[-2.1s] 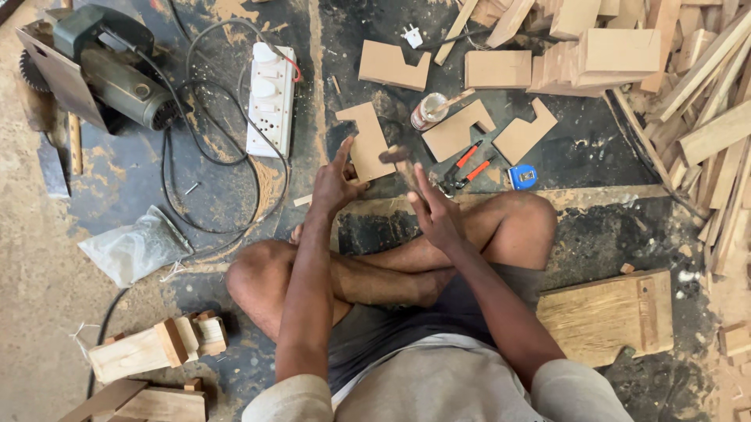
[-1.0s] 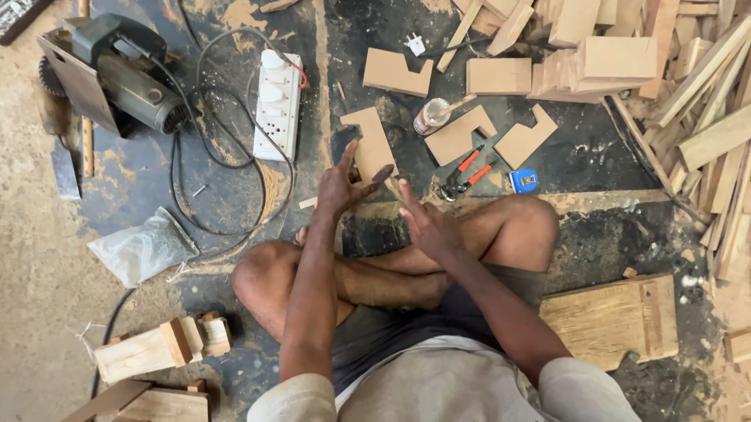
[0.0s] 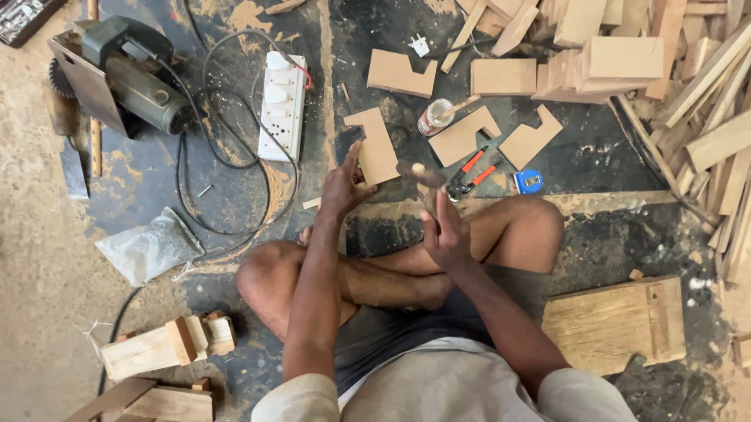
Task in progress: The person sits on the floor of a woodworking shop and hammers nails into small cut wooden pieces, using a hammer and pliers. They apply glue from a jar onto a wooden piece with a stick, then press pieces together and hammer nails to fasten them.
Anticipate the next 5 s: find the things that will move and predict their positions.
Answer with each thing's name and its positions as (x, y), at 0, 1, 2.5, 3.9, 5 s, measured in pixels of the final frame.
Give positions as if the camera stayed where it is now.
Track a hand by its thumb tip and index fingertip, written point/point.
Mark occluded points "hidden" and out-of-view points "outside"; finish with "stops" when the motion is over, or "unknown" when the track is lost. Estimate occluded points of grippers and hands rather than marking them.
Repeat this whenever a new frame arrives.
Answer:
hammer with wooden handle: (425, 188) (403, 177) (394, 176) (393, 183) (392, 182)
right hand: (420, 212)/(435, 184) (410, 205)/(413, 175) (406, 208)/(408, 177) stops

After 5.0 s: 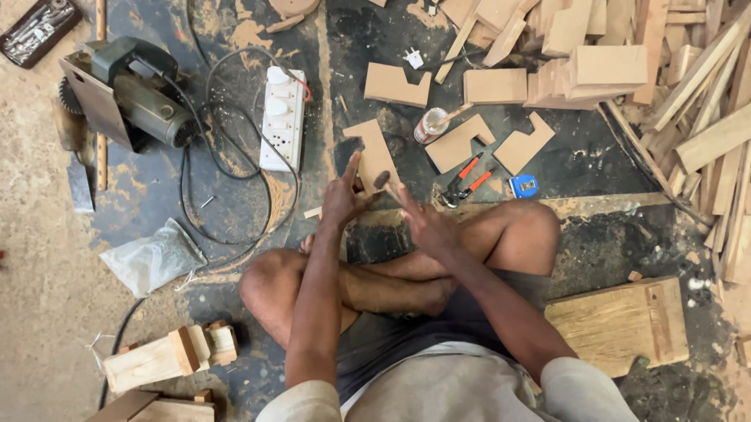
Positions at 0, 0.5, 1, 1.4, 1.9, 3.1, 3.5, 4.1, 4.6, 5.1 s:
hammer with wooden handle: (391, 190) (405, 182) (389, 195) (391, 190) (430, 195) (433, 206) (433, 206) (430, 198) (429, 193) (465, 192)
wooden board assembly with notched side panel: (373, 155) (375, 157) (375, 156) (375, 157) (371, 165) (395, 217) (401, 222) (408, 227) (396, 238) (389, 250)
left hand: (377, 199)/(356, 153) (374, 198)/(357, 151) (376, 198)/(357, 151) (374, 199)/(358, 151) (373, 195)/(357, 158) (372, 205)/(368, 193) (383, 219)/(382, 205) (403, 249)/(397, 224) (393, 272)/(400, 227) (384, 284)/(402, 241)
right hand: (405, 218)/(405, 187) (410, 210)/(417, 181) (407, 219)/(402, 191) (408, 216)/(406, 186) (429, 222)/(439, 195) (406, 244)/(400, 214) (416, 250)/(411, 216) (421, 243)/(409, 220) (411, 214)/(425, 174) (449, 230)/(472, 188)

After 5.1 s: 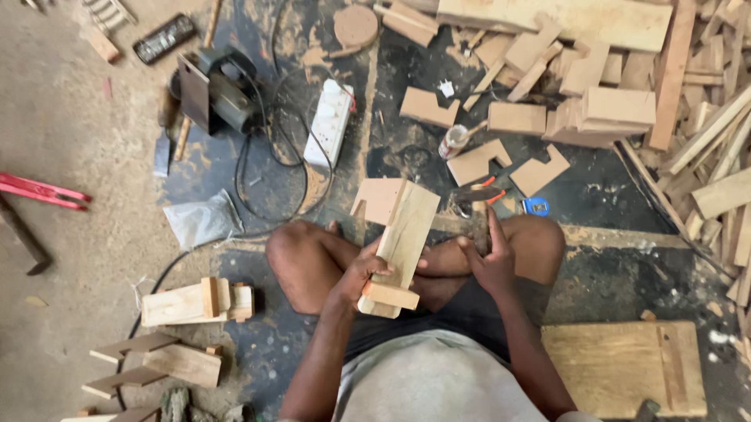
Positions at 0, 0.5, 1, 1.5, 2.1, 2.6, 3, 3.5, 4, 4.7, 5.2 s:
hammer with wooden handle: (479, 207) (428, 234) (449, 232) (502, 269) (464, 222) (463, 207) (450, 197) (463, 198) stops
wooden board assembly with notched side panel: (399, 241) (414, 257) (416, 256) (414, 246) (415, 248) (415, 222) (392, 201) (387, 197) (386, 195) (393, 186) (393, 186)
left hand: (389, 269)/(413, 237) (406, 280)/(427, 250) (404, 281)/(424, 252) (401, 274)/(418, 248) (400, 274)/(420, 245) (407, 226)/(413, 214) (392, 215)/(392, 202) (393, 228)/(384, 217) (390, 234)/(381, 221) (386, 238)/(379, 229) (385, 230)/(379, 223)
right hand: (459, 239)/(486, 204) (446, 262)/(449, 239) (465, 259)/(467, 251) (469, 260)/(468, 253) (459, 249)/(476, 218) (451, 222)/(475, 196) (444, 204)/(450, 181) (411, 234)/(419, 207) (421, 219)/(417, 200) (455, 163)/(480, 147) (436, 146)/(462, 122)

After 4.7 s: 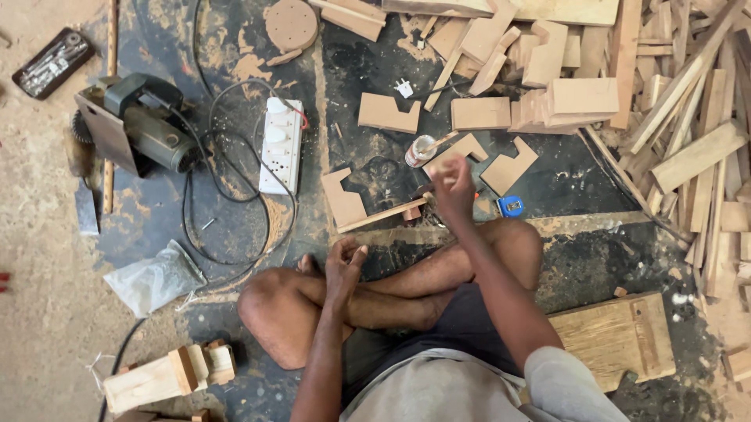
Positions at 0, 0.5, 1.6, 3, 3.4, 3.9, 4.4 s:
small glue jar: (420, 151) (419, 154) (368, 238) (368, 245) (360, 253) (324, 253) (312, 254)
thin wooden glue stick: (444, 140) hidden (403, 250) (420, 265) (421, 259) (416, 234) (388, 229)
left hand: (363, 249)/(354, 239) (361, 241)/(353, 233) (377, 239)/(355, 214) (370, 248)/(352, 220) (366, 256)/(344, 227) (345, 246)/(311, 227) (337, 247)/(304, 233)
right hand: (424, 166)/(446, 146) (401, 150)/(424, 117) (378, 256)/(377, 201) (405, 244)/(406, 237) (437, 229)/(436, 227) (444, 213)/(440, 215) (410, 218)/(410, 210)

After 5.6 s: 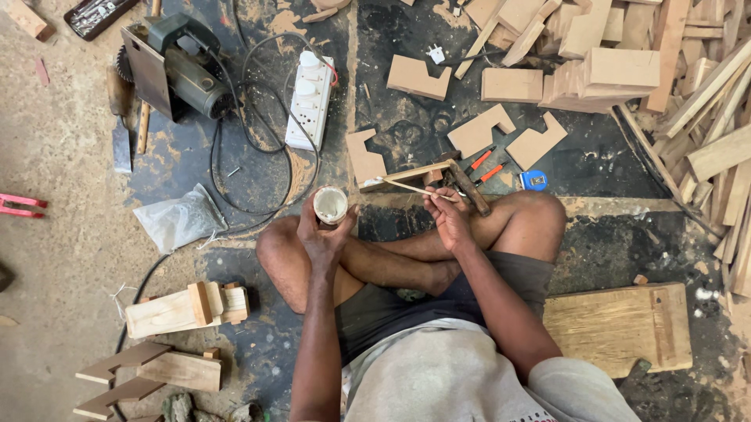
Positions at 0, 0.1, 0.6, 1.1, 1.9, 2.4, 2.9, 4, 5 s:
small glue jar: (330, 205) (329, 205) (329, 207) (332, 206) (352, 212) (336, 210) stops
thin wooden glue stick: (417, 190) (417, 190) (421, 191) (432, 191) (377, 210) (353, 202) stops
left hand: (354, 209)/(322, 190) (354, 209)/(322, 190) (353, 210)/(321, 191) (354, 210)/(324, 190) (363, 217)/(341, 191) (358, 210)/(325, 190) stops
right hand: (433, 191)/(438, 187) (432, 192)/(436, 188) (436, 193)/(441, 189) (449, 195)/(454, 191) (379, 222)/(380, 187) (386, 219)/(399, 172) (374, 226)/(377, 183) (370, 223)/(368, 184) (391, 223)/(401, 179)

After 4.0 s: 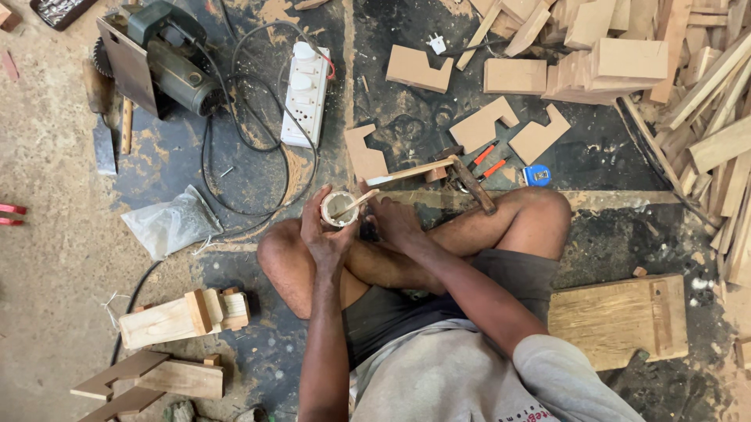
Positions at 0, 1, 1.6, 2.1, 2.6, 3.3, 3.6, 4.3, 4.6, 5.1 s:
small glue jar: (339, 210) (337, 209) (381, 128) (376, 117) (397, 105) stops
thin wooden glue stick: (357, 203) (355, 202) (375, 133) (386, 95) (409, 84) stops
notched MDF piece: (537, 135) (537, 135) (537, 135) (537, 135) (528, 138) (421, 161) (367, 143) (366, 153) stops
left hand: (359, 208)/(326, 189) (355, 210)/(324, 188) (388, 147)/(372, 115) (362, 141)/(353, 112) (335, 166)/(330, 144) (384, 199)/(379, 177) (367, 172)/(362, 157) (364, 177)/(356, 167) (370, 192)/(356, 152) (367, 196)/(368, 176)
right hand: (369, 219)/(366, 180) (390, 219)/(400, 174) (457, 208)/(484, 178) (463, 195)/(500, 176) (489, 151)/(552, 125) (434, 192)/(458, 149) (391, 171)/(406, 121) (384, 175)/(391, 125) stops

